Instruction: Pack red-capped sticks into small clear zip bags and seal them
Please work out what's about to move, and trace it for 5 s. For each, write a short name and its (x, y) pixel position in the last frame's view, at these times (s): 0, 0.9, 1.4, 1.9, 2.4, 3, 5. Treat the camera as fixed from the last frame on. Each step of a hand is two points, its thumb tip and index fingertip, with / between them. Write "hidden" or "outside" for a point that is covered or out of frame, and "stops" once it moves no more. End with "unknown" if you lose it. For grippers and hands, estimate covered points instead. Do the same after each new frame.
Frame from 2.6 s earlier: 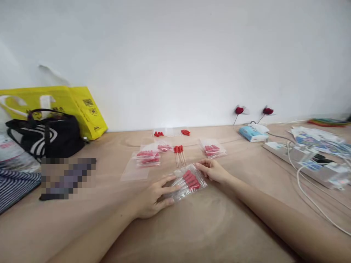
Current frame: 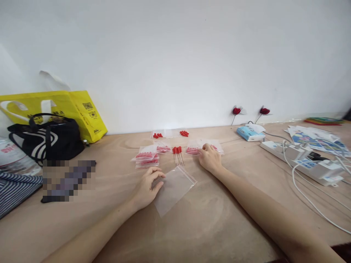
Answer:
red-capped stick: (182, 156) (182, 156) (182, 156) (193, 150) (202, 165) (189, 174) (180, 188)
left hand: (163, 182)/(166, 180) (167, 190)/(174, 184) (174, 197)/(178, 184) (173, 200)/(179, 187) (174, 201)/(179, 188) (170, 201)/(175, 182) (168, 204)/(174, 187)
right hand: (202, 155)/(199, 153) (213, 154)/(207, 153) (182, 153)/(183, 151) (190, 154)/(191, 144) (202, 160)/(208, 155) (193, 172)/(195, 167) unknown

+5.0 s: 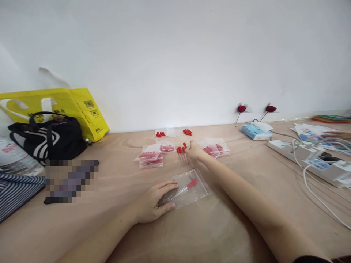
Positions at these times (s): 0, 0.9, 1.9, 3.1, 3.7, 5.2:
red-capped stick: hidden (197, 175) (188, 183) (186, 188) stops
red-capped stick: (183, 156) (183, 156) (183, 156) (185, 154) (210, 163) (185, 185)

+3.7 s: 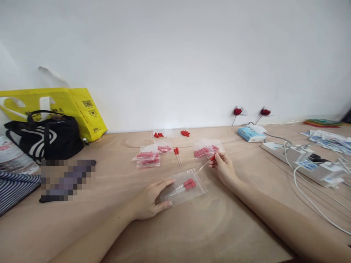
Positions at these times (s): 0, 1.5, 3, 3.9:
red-capped stick: (206, 163) (181, 185) stops
red-capped stick: (179, 156) (179, 156) (200, 165) (182, 181)
right hand: (215, 153)/(215, 156) (178, 151)/(178, 149) (208, 156)/(211, 157) (190, 174)/(190, 179)

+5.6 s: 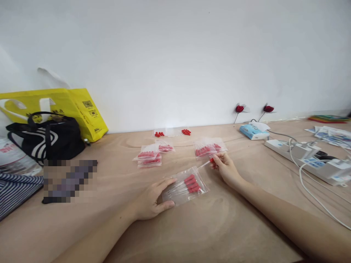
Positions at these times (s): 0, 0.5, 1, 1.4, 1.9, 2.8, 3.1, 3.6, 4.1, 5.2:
small clear zip bag: (185, 186) (184, 186) (184, 186) (187, 188) (192, 172) (186, 165) stops
red-capped stick: (205, 164) (190, 174) (183, 178) hidden hidden hidden hidden hidden hidden hidden
left hand: (172, 204)/(176, 181) (173, 203)/(177, 179) (173, 202)/(177, 179) (175, 205)/(184, 189) (176, 176)/(180, 171) (181, 181)/(182, 173) (181, 179)/(181, 176) (180, 179)/(178, 182) (180, 179)/(178, 183) (177, 180)/(179, 178)
right hand: (213, 156)/(216, 158) (196, 170)/(198, 168) (192, 173)/(189, 177) (196, 171)/(195, 167) (205, 172)/(206, 168) (193, 178)/(189, 171) (195, 174)/(191, 170) (187, 174)/(189, 170) (182, 174)/(188, 171) (200, 172)/(198, 174)

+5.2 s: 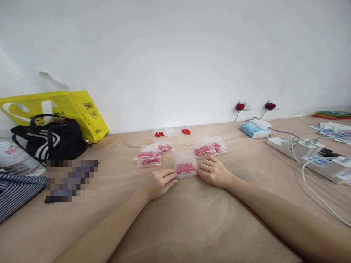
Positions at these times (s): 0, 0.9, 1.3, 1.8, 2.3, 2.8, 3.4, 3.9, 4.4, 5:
small clear zip bag: (185, 164) (184, 161) (184, 161) (182, 162) (182, 161) (181, 160) (183, 158) (185, 148) stops
clear zip bag of red-capped sticks: (165, 147) (165, 147) (165, 147) (165, 147) (165, 147) (165, 147) (167, 146) (168, 145) (178, 168) (179, 170)
left hand: (176, 180)/(178, 177) (176, 172)/(175, 174) (173, 172)/(174, 173) (176, 174)/(175, 175) (175, 172)/(176, 174) (173, 172)/(174, 173) (162, 151)/(164, 150) (163, 142)/(164, 140) (175, 181)/(175, 182) (172, 184)/(174, 185)
right hand: (199, 171)/(198, 173) (198, 168)/(194, 169) (198, 168)/(195, 170) (188, 170)/(188, 170) (182, 170)/(185, 173) (195, 165)/(199, 168) (186, 165)/(189, 169) (188, 154)/(188, 155) (194, 178)/(191, 177) (195, 183)/(194, 182)

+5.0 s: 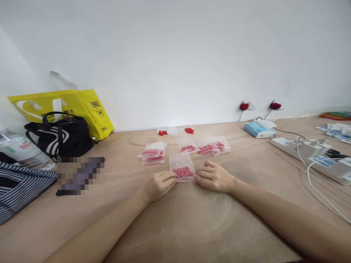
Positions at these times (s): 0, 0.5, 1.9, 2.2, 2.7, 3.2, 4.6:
clear zip bag of red-capped sticks: (182, 167) (182, 167) (182, 166) (181, 166) (183, 171) (179, 155) (177, 147)
clear zip bag of red-capped sticks: (152, 150) (152, 150) (152, 150) (152, 150) (152, 150) (152, 150) (184, 171)
left hand: (175, 181)/(178, 182) (173, 178)/(175, 179) (173, 178)/(176, 181) (172, 179)/(175, 181) (174, 187)/(175, 182) (138, 161)/(143, 152) (177, 178)/(178, 181)
right hand: (198, 180)/(196, 180) (198, 176)/(200, 179) (187, 175)/(189, 178) (197, 173)/(197, 176) (195, 178)/(192, 181) (191, 159)/(187, 160) (199, 184)/(197, 179)

